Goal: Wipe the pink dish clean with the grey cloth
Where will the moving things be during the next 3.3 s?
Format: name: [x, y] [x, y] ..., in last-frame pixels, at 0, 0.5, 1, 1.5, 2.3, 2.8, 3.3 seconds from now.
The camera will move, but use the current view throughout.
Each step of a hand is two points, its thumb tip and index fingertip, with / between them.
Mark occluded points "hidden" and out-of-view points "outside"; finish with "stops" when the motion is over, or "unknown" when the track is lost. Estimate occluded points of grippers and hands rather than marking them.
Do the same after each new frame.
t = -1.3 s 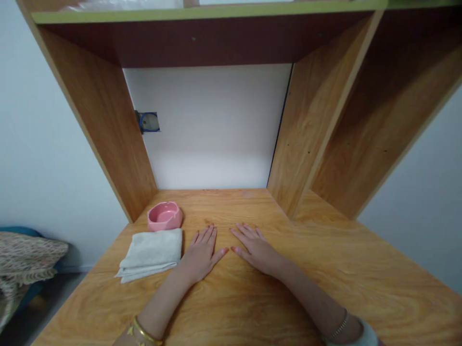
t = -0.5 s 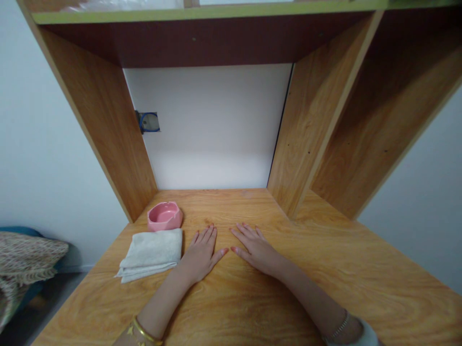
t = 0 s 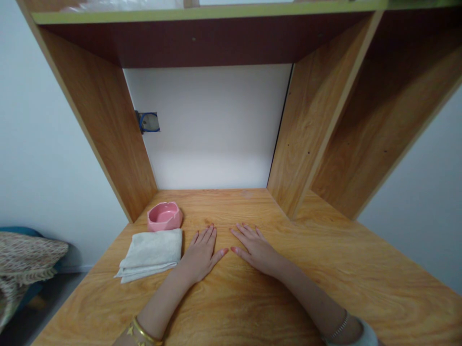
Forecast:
grey cloth: [151, 254] [151, 254] [151, 254] [151, 254] [157, 251] [225, 234] [226, 237]

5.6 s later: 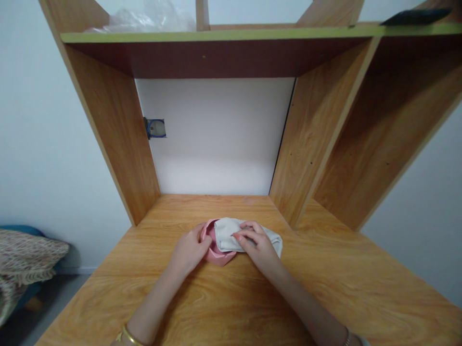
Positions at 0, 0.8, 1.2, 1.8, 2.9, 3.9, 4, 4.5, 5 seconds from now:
pink faceted dish: [218, 241] [231, 235] [231, 226] [226, 235] [232, 229] [225, 238] stops
grey cloth: [242, 237] [254, 246] [253, 245] [249, 248] [250, 248] [247, 251] stops
left hand: [209, 237]/[211, 227] [224, 231]/[213, 212] [238, 246]/[214, 221] [225, 246]/[212, 219] [237, 254]/[217, 221] [225, 248]/[216, 224] [224, 249]/[216, 225] stops
right hand: [236, 236]/[233, 239] [244, 236]/[244, 221] [239, 233]/[240, 222] [238, 237]/[249, 218] [240, 235]/[245, 218] [237, 242]/[247, 218] [237, 243]/[246, 219] [237, 244]/[242, 220] [240, 242]/[246, 218]

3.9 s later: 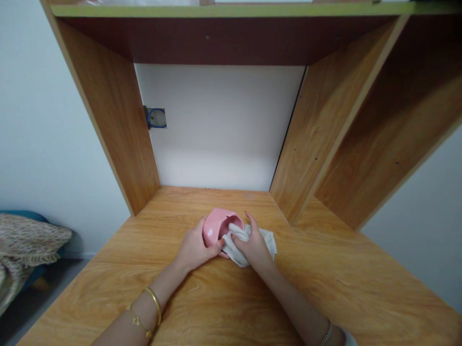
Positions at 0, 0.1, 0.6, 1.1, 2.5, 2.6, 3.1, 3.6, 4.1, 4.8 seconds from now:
pink faceted dish: [222, 231] [221, 232] [222, 233] [223, 233] [221, 228] [223, 232] [223, 233] [229, 222] [226, 230] [228, 223]
left hand: [222, 240]/[214, 217] [221, 242]/[214, 218] [221, 242]/[214, 220] [223, 244]/[214, 219] [221, 240]/[208, 211] [222, 243]/[211, 212] [223, 242]/[207, 210] [232, 247]/[216, 217] [226, 248]/[213, 214] [231, 247]/[208, 209]
right hand: [234, 235]/[246, 212] [234, 236]/[244, 213] [235, 237]/[241, 214] [238, 235]/[245, 212] [235, 231]/[247, 211] [236, 232]/[248, 210] [239, 235]/[242, 213] [239, 228]/[248, 210] [236, 231]/[249, 210] [244, 229]/[252, 209]

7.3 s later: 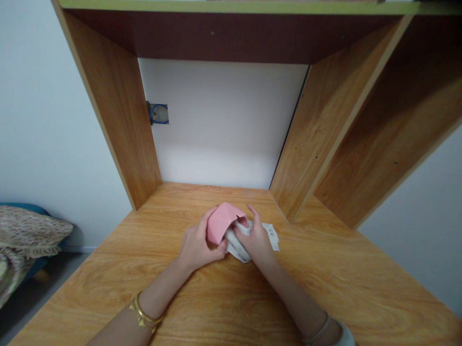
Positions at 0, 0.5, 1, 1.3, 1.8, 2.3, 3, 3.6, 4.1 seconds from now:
pink faceted dish: [227, 223] [225, 224] [228, 218] [225, 220] [222, 230] [224, 226] [228, 219] [223, 221] [220, 231]
left hand: [225, 242]/[214, 207] [223, 232]/[207, 204] [227, 236]/[213, 208] [223, 233]/[211, 209] [222, 239]/[214, 214] [220, 227]/[209, 206] [231, 237]/[216, 214] [222, 234]/[211, 213] [220, 235]/[212, 216]

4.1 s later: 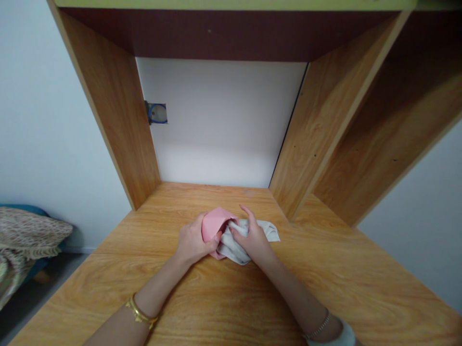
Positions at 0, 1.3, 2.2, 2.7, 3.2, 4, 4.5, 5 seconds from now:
pink faceted dish: [219, 230] [231, 215] [226, 222] [224, 223] [223, 223] [223, 219] [212, 216] [203, 211]
left hand: [219, 234]/[212, 215] [232, 241]/[213, 210] [226, 240]/[214, 213] [224, 238]/[213, 214] [221, 234]/[212, 213] [226, 232]/[213, 213] [209, 215]/[205, 218] [196, 208]/[199, 218]
right hand: [233, 230]/[240, 207] [236, 221]/[244, 205] [236, 226]/[247, 205] [236, 227]/[248, 203] [236, 229]/[244, 204] [237, 222]/[251, 205] [239, 222]/[248, 205] [263, 220]/[260, 217]

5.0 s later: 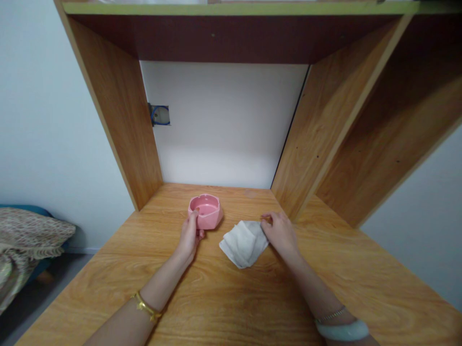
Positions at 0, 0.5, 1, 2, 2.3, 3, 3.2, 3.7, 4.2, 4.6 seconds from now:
pink faceted dish: [206, 211] [209, 212] [219, 217] [239, 221] [268, 212] [278, 216] stops
grey cloth: [244, 243] [232, 254] [216, 286] [216, 286] [216, 286] [216, 286] [216, 286] [215, 285] [210, 277] [211, 278]
left hand: [199, 209]/[202, 219] [203, 211]/[202, 221] [214, 215]/[213, 222] [227, 228]/[226, 220] [226, 234]/[228, 229] [227, 237]/[230, 235] [226, 236]/[230, 235] [220, 236]/[214, 246] [211, 234]/[210, 236] [215, 235]/[213, 235]
right hand: [266, 221]/[263, 218] [244, 230]/[243, 236] [242, 221]/[241, 215] [255, 224]/[248, 210] [283, 214]/[280, 203] [292, 215]/[289, 209] [291, 213]/[293, 206] [256, 215]/[257, 228] [254, 220]/[259, 239] [246, 223]/[248, 248]

